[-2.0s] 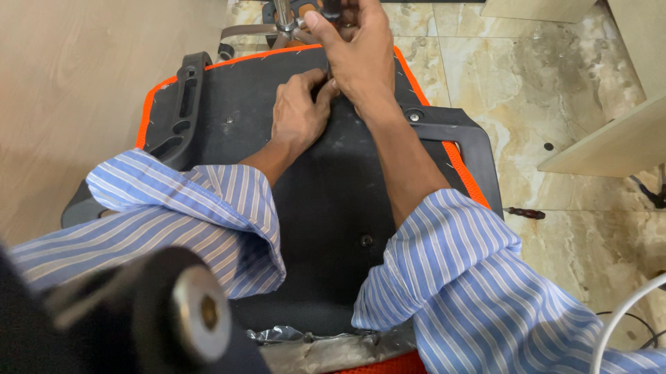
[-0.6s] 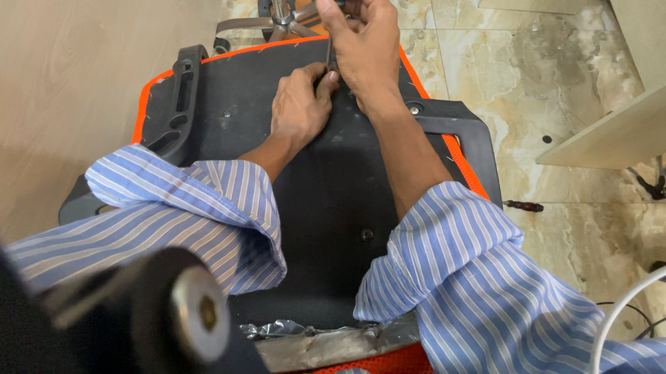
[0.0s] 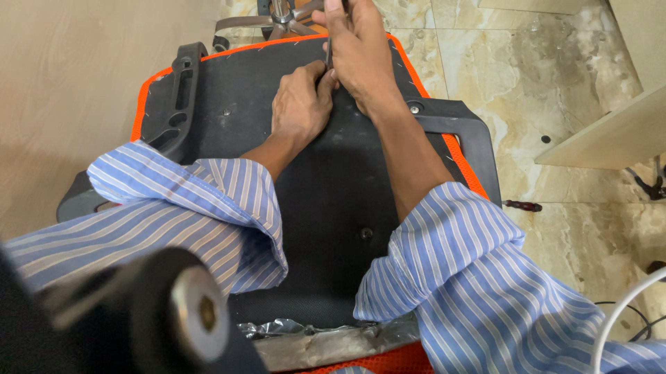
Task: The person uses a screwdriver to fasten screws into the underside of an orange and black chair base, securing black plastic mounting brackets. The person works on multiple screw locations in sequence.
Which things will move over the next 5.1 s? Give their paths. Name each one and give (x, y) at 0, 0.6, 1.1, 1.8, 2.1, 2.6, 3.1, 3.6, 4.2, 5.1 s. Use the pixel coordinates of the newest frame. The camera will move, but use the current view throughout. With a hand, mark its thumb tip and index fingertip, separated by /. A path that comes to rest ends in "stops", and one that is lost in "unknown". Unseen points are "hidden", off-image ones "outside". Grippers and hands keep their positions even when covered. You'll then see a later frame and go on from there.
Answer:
large red and black screwdriver: (332, 31) (338, 8) (333, 8) (334, 14) (336, 13) (335, 14) (337, 15) (338, 15) (332, 31) (345, 15)
left hand: (335, 69)/(331, 82) (335, 75)/(331, 70) (331, 73)/(331, 69) (328, 73)/(331, 66) (333, 72)/(331, 82) (331, 73)/(331, 73) (329, 75)/(331, 67) (334, 72)/(329, 79) stops
right hand: outside/(323, 5) (318, 9)/(325, 12) (312, 3)/(320, 10) (314, 5)/(321, 2) (318, 6)/(327, 8) (317, 4)/(319, 0) (312, 7)/(320, 3) (321, 3)/(332, 17) (325, 3)/(323, 10) (327, 2)/(335, 14)

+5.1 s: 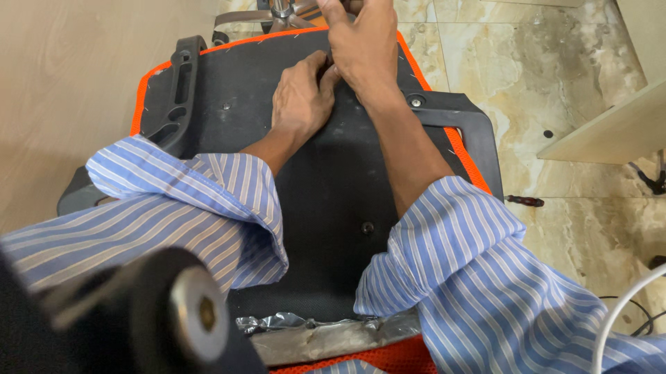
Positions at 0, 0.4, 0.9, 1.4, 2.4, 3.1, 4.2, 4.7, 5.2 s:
large red and black screwdriver: (344, 6) (349, 6) (333, 26) (334, 25) (334, 24) (334, 14) outside outside outside
right hand: outside/(335, 5) outside/(334, 8) (335, 1)/(332, 7) outside outside/(332, 3) outside/(323, 2) (312, 7)/outside (321, 17)/outside (321, 13)/outside

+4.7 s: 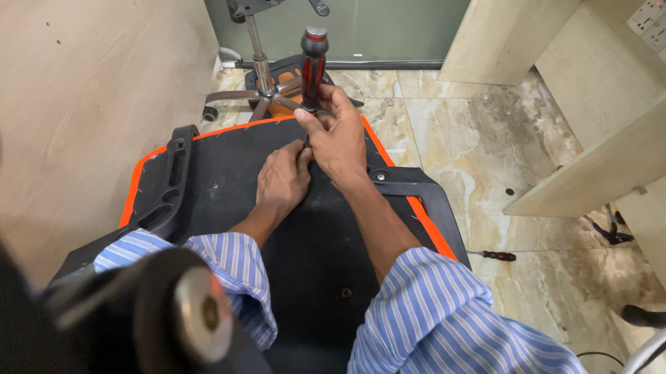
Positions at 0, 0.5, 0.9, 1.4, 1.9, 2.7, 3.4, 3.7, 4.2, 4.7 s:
right hand: (300, 113)/(311, 88) (301, 110)/(307, 89) (296, 108)/(297, 88) (300, 116)/(307, 91) (295, 110)/(306, 86) (293, 106)/(306, 83) (295, 109)/(308, 85) (296, 108)/(306, 86) (293, 105)/(297, 72) (296, 110)/(302, 84)

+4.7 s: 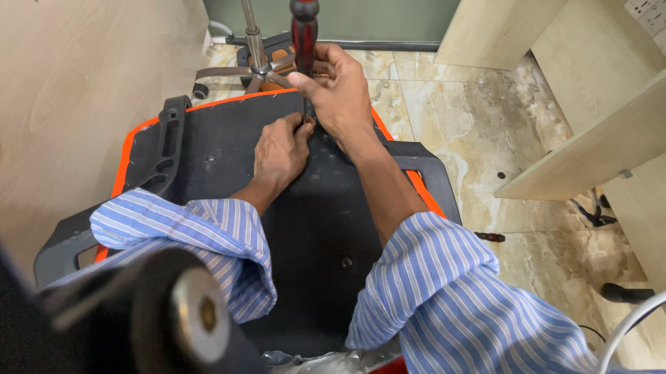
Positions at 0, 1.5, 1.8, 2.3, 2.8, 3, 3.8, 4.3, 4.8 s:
large red and black screwdriver: (304, 50) (311, 55) (306, 52) (314, 53) (318, 52) (305, 50) (312, 49) stops
right hand: (296, 81)/(302, 54) (295, 83)/(302, 60) (293, 75)/(299, 52) (295, 75)/(307, 51) (298, 65)/(308, 37) (297, 74)/(308, 52) (300, 75)/(313, 45) (296, 70)/(298, 38) (301, 73)/(311, 40)

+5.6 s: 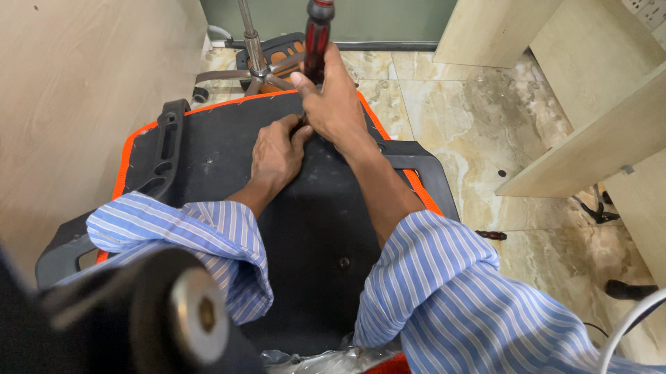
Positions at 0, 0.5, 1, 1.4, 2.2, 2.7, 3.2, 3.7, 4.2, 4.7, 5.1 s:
large red and black screwdriver: (315, 54) (309, 53) (310, 53) (311, 52) (300, 53) (296, 50) (315, 52) (307, 55) (297, 53) (293, 52) (289, 52)
left hand: (307, 124)/(305, 121) (304, 123)/(302, 127) (306, 126)/(306, 124) (305, 125)/(306, 124) (304, 123)/(304, 126) (304, 123)/(304, 122) (306, 124)/(305, 121) (306, 121)/(301, 113) (309, 125)/(303, 120) (306, 114)/(298, 101) (308, 109)/(301, 90)
right hand: (298, 81)/(310, 55) (296, 71)/(304, 32) (294, 73)/(310, 40) (293, 73)/(307, 45) (285, 73)/(290, 34) (281, 71)/(297, 35) (291, 69)/(313, 42) (285, 71)/(300, 42) (278, 70)/(294, 40) (280, 66)/(301, 41) (283, 70)/(295, 37)

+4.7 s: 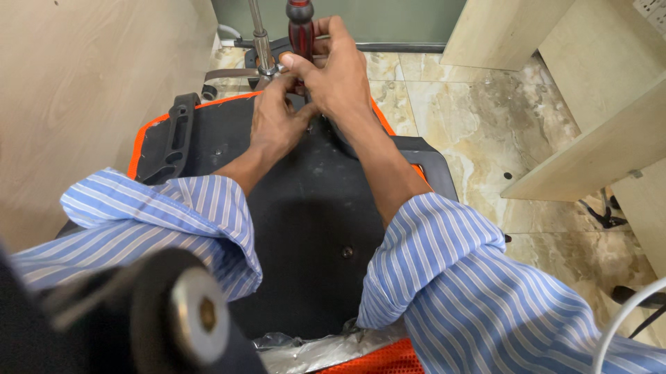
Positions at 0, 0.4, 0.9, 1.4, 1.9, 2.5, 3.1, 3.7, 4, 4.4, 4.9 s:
large red and black screwdriver: (302, 46) (298, 46) (311, 44) (315, 48) (303, 47) (307, 52) (314, 53) (317, 56) (317, 56) (304, 51) (314, 52)
left hand: (313, 108)/(305, 95) (315, 102)/(308, 84) (315, 104)/(311, 90) (317, 102)/(315, 96) (312, 104)/(309, 91) (314, 106)/(317, 102) (314, 121)/(313, 114) stops
right hand: (289, 59)/(309, 35) (292, 63)/(304, 31) (301, 63)/(317, 14) (294, 55)/(303, 20) (292, 70)/(310, 26) (295, 75)/(294, 43) (291, 71)/(317, 46) (298, 69)/(322, 39) (297, 75)/(317, 48) (290, 64)/(309, 28) (294, 59)/(325, 7)

